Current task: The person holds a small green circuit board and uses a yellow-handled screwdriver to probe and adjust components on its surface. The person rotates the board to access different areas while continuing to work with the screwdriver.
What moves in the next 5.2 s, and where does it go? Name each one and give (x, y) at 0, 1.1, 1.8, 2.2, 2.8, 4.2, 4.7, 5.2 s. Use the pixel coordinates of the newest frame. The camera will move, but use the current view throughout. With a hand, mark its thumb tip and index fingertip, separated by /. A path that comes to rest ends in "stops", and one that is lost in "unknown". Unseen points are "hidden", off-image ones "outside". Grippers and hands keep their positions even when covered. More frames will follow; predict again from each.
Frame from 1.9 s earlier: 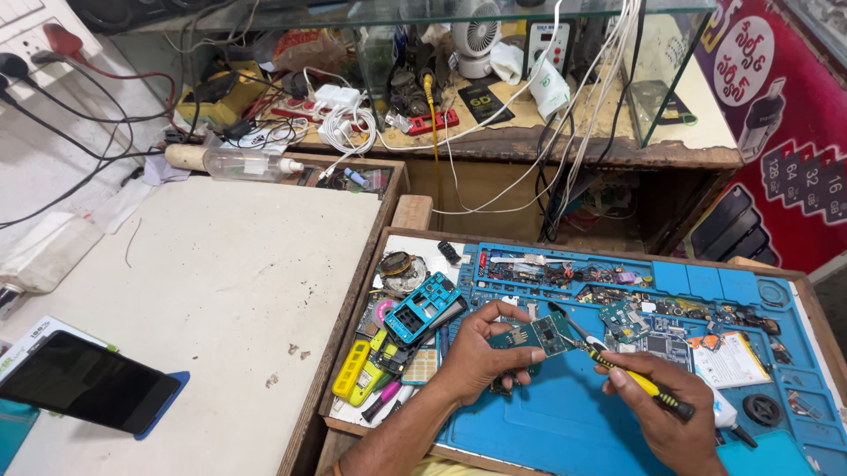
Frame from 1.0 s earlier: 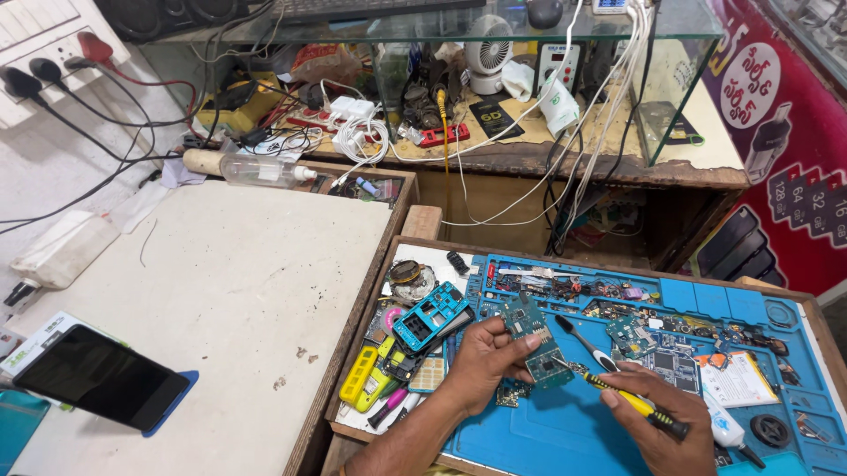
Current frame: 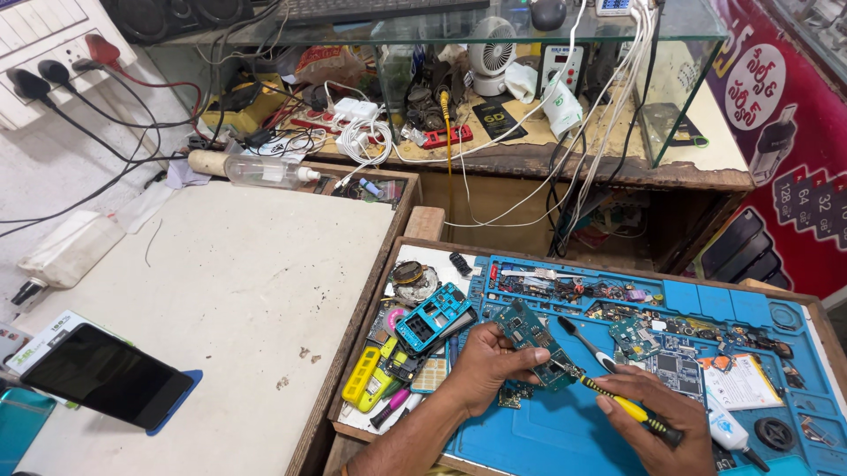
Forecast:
left hand: (543, 354)/(537, 345) (542, 351)/(542, 342) (539, 345)/(541, 340) (538, 344)/(537, 341) (539, 346)/(539, 341) (531, 332)/(538, 335) (531, 334)/(537, 333) (524, 326)/(528, 327)

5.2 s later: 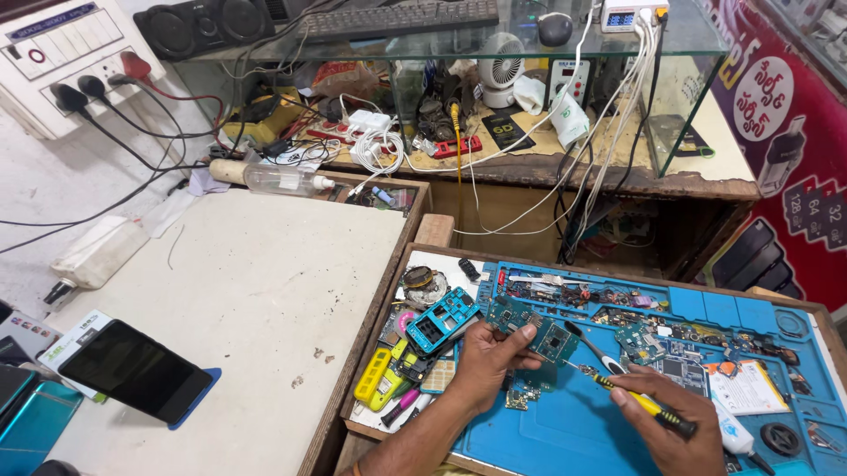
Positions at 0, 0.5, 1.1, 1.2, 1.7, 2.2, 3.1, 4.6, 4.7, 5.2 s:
small green circuit board: (535, 332) (538, 331) (536, 336) (538, 337) (558, 362) (563, 362) (565, 360) (574, 348) stops
left hand: (531, 329)/(535, 330) (534, 331)/(538, 328) (533, 333)/(536, 331) (536, 335)/(539, 335) (557, 369)/(556, 362) (563, 383)/(565, 372) (564, 382)/(566, 379) (557, 363)/(556, 367) stops
right hand: (620, 398)/(614, 380) (610, 396)/(606, 381) (627, 394)/(620, 376) (622, 396)/(617, 379) (616, 394)/(603, 377) (618, 393)/(603, 390) stops

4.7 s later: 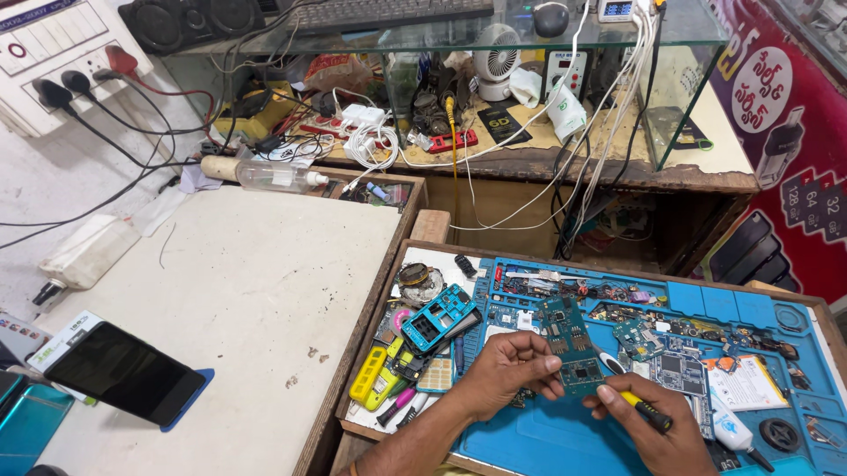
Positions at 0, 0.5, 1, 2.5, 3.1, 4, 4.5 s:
small green circuit board: (570, 345) (571, 345) (572, 342) (564, 377) (524, 323) stops
yellow-handled screwdriver: (629, 398) (629, 398) (631, 397) (645, 387) (644, 394) (639, 395) (637, 395)
left hand: (554, 362)/(554, 364) (556, 367)/(556, 363) (556, 367)/(558, 361) (571, 385)/(573, 386) (527, 329)/(546, 342) (527, 327)/(543, 343) (528, 327)/(541, 327)
right hand: (607, 395)/(595, 391) (608, 396)/(596, 392) (610, 394)/(597, 391) (623, 383)/(615, 374) (636, 390)/(630, 353) (627, 392)/(619, 357) (624, 394)/(619, 358)

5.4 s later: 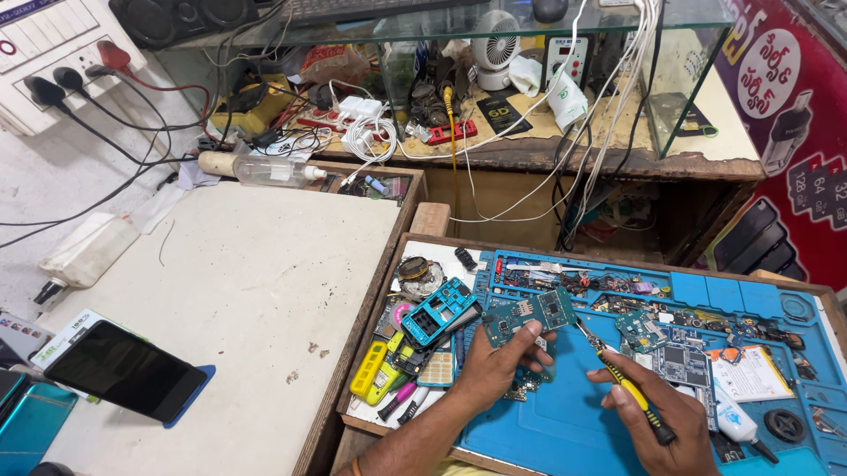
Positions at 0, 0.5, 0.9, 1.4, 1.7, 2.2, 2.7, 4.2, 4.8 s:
small green circuit board: (528, 319) (531, 322) (525, 322) (526, 323) (533, 334) (537, 337) (526, 324) (554, 343) (553, 352)
yellow-handled screwdriver: (630, 389) (626, 391) (620, 392) (625, 395) (618, 394) (614, 401) (614, 406) (633, 396) (626, 397)
left hand: (536, 324)/(544, 324) (540, 332)/(542, 324) (539, 334)/(541, 324) (540, 336)/(533, 320) (547, 347)/(545, 318) (549, 349)/(549, 316) (538, 335)/(537, 305) (545, 342)/(546, 312) (544, 341)/(549, 325)
right hand: (619, 389)/(613, 353) (618, 392)/(606, 361) (610, 394)/(600, 360) (612, 398)/(607, 363) (607, 399)/(601, 365) (599, 399)/(594, 369) (605, 405)/(595, 375) (614, 395)/(615, 358) (607, 396)/(605, 363)

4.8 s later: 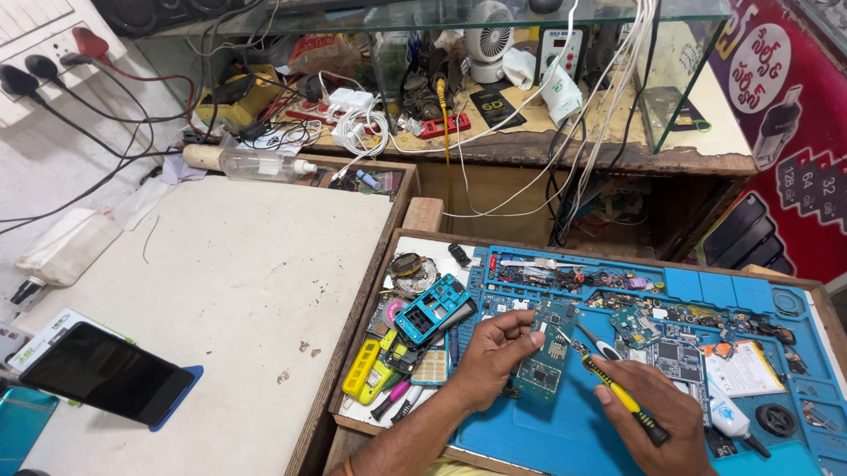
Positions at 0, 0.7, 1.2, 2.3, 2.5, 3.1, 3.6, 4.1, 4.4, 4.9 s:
small green circuit board: (548, 349) (553, 354) (551, 340) (547, 339) (550, 345) (551, 339) (530, 320) (533, 324) (523, 317) (521, 322)
yellow-handled screwdriver: (621, 394) (618, 398) (608, 400) (601, 392) (621, 384) (647, 381) (621, 399) (616, 410) (638, 398) (601, 411)
left hand: (540, 338)/(544, 322) (545, 347)/(555, 327) (540, 334)/(547, 316) (549, 348)/(545, 328) (557, 359)/(550, 340) (556, 348)/(563, 350) (535, 327)/(541, 332) (537, 332)/(543, 339) (528, 326)/(534, 329) (534, 331)/(538, 327)
right hand: (602, 393)/(600, 361) (600, 396)/(597, 363) (592, 399)/(588, 364) (580, 396)/(576, 382) (598, 384)/(592, 381) (626, 372)/(612, 363) (602, 393)/(600, 362) (596, 404)/(595, 373) (621, 393)/(616, 361) (585, 409)/(578, 380)

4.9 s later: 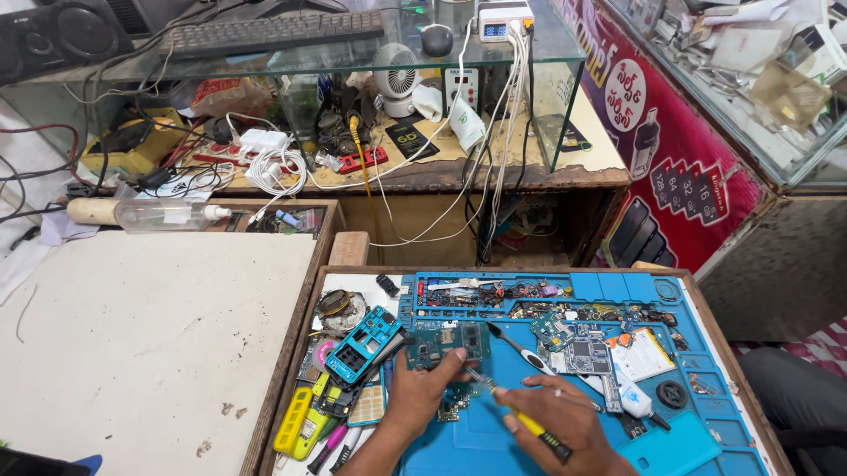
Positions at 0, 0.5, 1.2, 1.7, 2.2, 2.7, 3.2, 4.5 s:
small green circuit board: (447, 345) (461, 355) (453, 349) (460, 354) (453, 347) (438, 344) (443, 349) (523, 369)
yellow-handled screwdriver: (525, 419) (538, 404) (536, 410) (532, 409) (544, 400) (534, 405) (557, 388) (560, 385)
left hand: (460, 352)/(464, 347) (473, 363)/(474, 351) (463, 354)/(463, 342) (470, 359)/(475, 352) (462, 348)/(468, 340) (449, 345)/(454, 341) (452, 350)/(461, 343) (491, 404)/(497, 388)
right hand: (512, 420)/(502, 393) (524, 405)/(517, 374) (523, 408)/(514, 382) (520, 410)/(514, 380) (529, 401)/(524, 370) (522, 405)/(513, 377) (543, 384)/(531, 362) (538, 376)/(535, 392)

